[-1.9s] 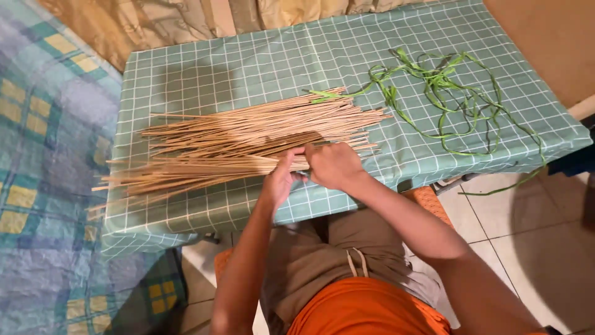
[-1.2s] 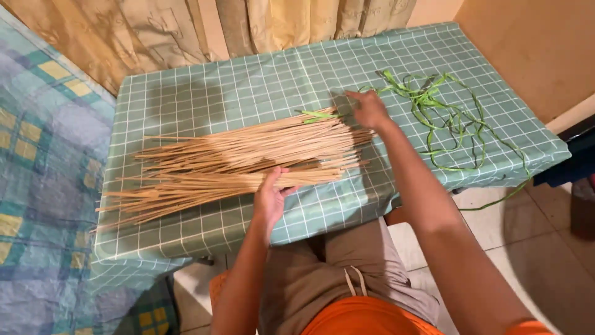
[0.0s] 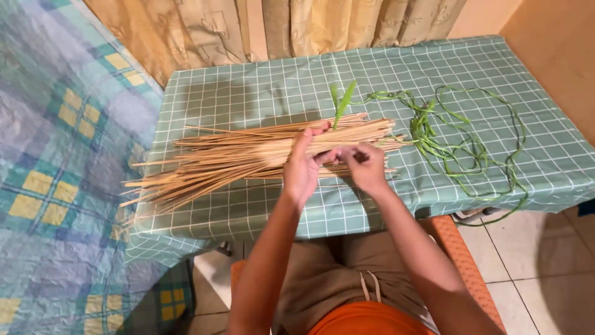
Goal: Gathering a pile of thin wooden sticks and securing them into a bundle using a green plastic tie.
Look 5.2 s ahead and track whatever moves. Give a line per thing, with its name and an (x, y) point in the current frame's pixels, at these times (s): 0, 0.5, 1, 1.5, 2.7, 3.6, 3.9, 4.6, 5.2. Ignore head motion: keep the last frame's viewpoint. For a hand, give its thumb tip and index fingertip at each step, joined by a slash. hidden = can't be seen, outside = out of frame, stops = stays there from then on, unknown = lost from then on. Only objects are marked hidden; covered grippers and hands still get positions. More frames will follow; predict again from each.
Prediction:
bundle of thin wooden sticks: (265, 155) (242, 156) (233, 168) (242, 162) (240, 157) (244, 166) (207, 175) (196, 189) (261, 164)
green plastic tie: (342, 135) (322, 135) (334, 138) (331, 136) (337, 150) (316, 149) (291, 128) (290, 125) (293, 156)
left hand: (305, 130)/(317, 132) (293, 126)/(302, 122) (309, 138)/(314, 136) (298, 131)/(301, 128) (306, 143)/(318, 143) (284, 143)/(290, 138) (266, 128)/(265, 127) (265, 134)/(268, 126) (255, 149)/(265, 147)
right hand: (337, 151)/(336, 149) (350, 145)/(350, 146) (349, 120)/(348, 124) (333, 141)/(337, 151) (350, 95)/(335, 105) (335, 146)/(325, 143) (333, 134)/(322, 127) (324, 157)/(309, 151) (329, 178)/(326, 164)

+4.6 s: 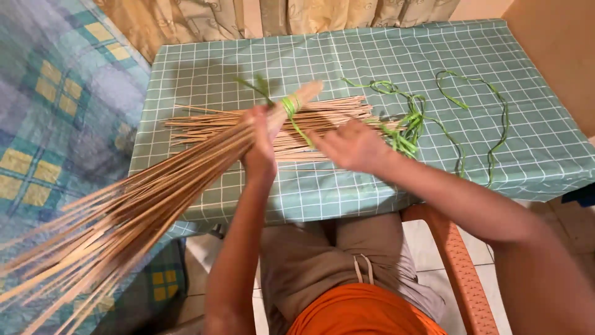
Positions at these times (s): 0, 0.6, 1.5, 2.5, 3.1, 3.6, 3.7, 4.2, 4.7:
bundle of thin wooden sticks: (191, 172) (259, 147) (207, 167) (211, 171) (213, 173) (212, 173) (211, 173) (200, 170) (207, 167)
green plastic tie: (290, 106) (293, 139) (320, 145) (330, 158) (316, 165) (309, 168) (307, 168) (309, 172) (308, 177)
left hand: (263, 115)/(266, 107) (252, 131)/(263, 129) (298, 132)/(294, 135) (307, 150)/(310, 140) (293, 162)/(288, 158) (291, 157)/(287, 155) (293, 157)/(287, 147) (308, 159)/(310, 158) (300, 155)/(303, 156)
right hand: (325, 141)/(309, 135) (329, 163)/(326, 149) (333, 173)/(335, 170) (332, 143)/(335, 141) (313, 149)/(338, 131) (310, 159)/(309, 155) (308, 162)/(305, 157) (302, 169)/(306, 173) (310, 175)/(304, 173)

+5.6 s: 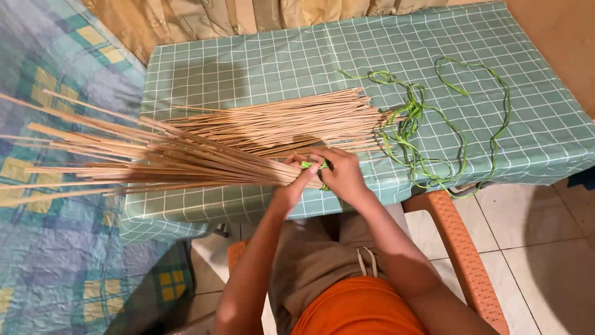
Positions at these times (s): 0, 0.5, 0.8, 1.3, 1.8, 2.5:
bundle of thin wooden sticks: (209, 164) (202, 171) (203, 169) (230, 154) (410, 55) (424, 85)
green plastic tie: (319, 171) (309, 170) (308, 166) (366, 140) (425, 114) (456, 132)
left hand: (318, 167)/(311, 161) (283, 151)/(290, 157) (271, 149)/(277, 157) (300, 160)/(312, 159) (319, 174)/(309, 144) (301, 166)/(304, 151)
right hand: (320, 161)/(308, 153) (308, 162)/(303, 152) (338, 148)/(335, 132) (304, 198)/(295, 159) (425, 127)/(429, 104) (388, 156)/(405, 124)

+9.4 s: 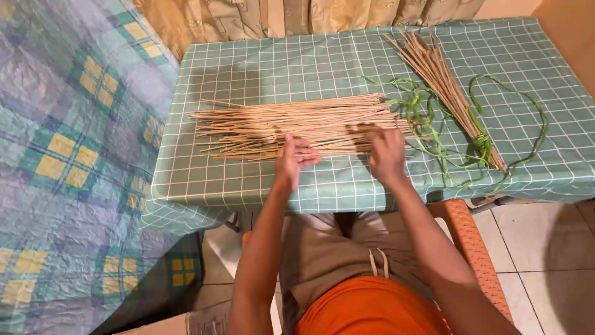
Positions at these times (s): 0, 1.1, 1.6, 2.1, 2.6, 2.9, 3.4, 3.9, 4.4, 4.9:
small bunch of thin wooden sticks: (302, 152) (292, 154) (295, 154) (292, 152) (290, 154) stops
left hand: (285, 135)/(309, 145) (274, 136)/(293, 149) (281, 136)/(297, 152) (276, 136)/(296, 144) (281, 137)/(292, 149) (278, 137)/(290, 149) (280, 136)/(295, 149) (286, 137)/(299, 137) (285, 137)/(297, 142) (278, 139)/(285, 144)
right hand: (378, 145)/(368, 137) (369, 147)/(367, 134) (375, 138)/(373, 135) (370, 133)/(376, 128) (372, 149)/(358, 131) (367, 147)/(362, 131) (371, 146)/(365, 135) (367, 150)/(349, 141) (351, 150)/(352, 144) (368, 137)/(375, 132)

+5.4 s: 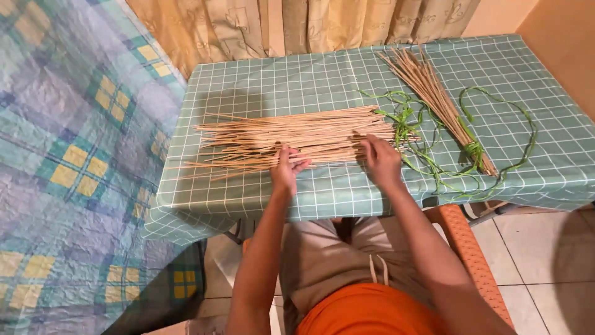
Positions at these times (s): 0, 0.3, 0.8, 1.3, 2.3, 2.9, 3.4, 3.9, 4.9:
small bunch of thin wooden sticks: (286, 160) (287, 160) (287, 159) (288, 158) (286, 157) (285, 157) (284, 155) (283, 157) (268, 160)
left hand: (284, 146)/(294, 153) (285, 144)/(294, 153) (284, 145)/(295, 155) (285, 143)/(300, 154) (282, 146)/(296, 149) (283, 146)/(293, 151) (280, 146)/(289, 150) (286, 145)/(289, 149) (262, 149)/(274, 154)
right hand: (362, 143)/(364, 138) (360, 150)/(350, 143) (363, 153)/(358, 150) (372, 150)/(365, 142) (360, 145)/(362, 141) (376, 146)/(375, 120) (379, 148)/(411, 117) (360, 156)/(356, 132) (377, 147)/(411, 119)

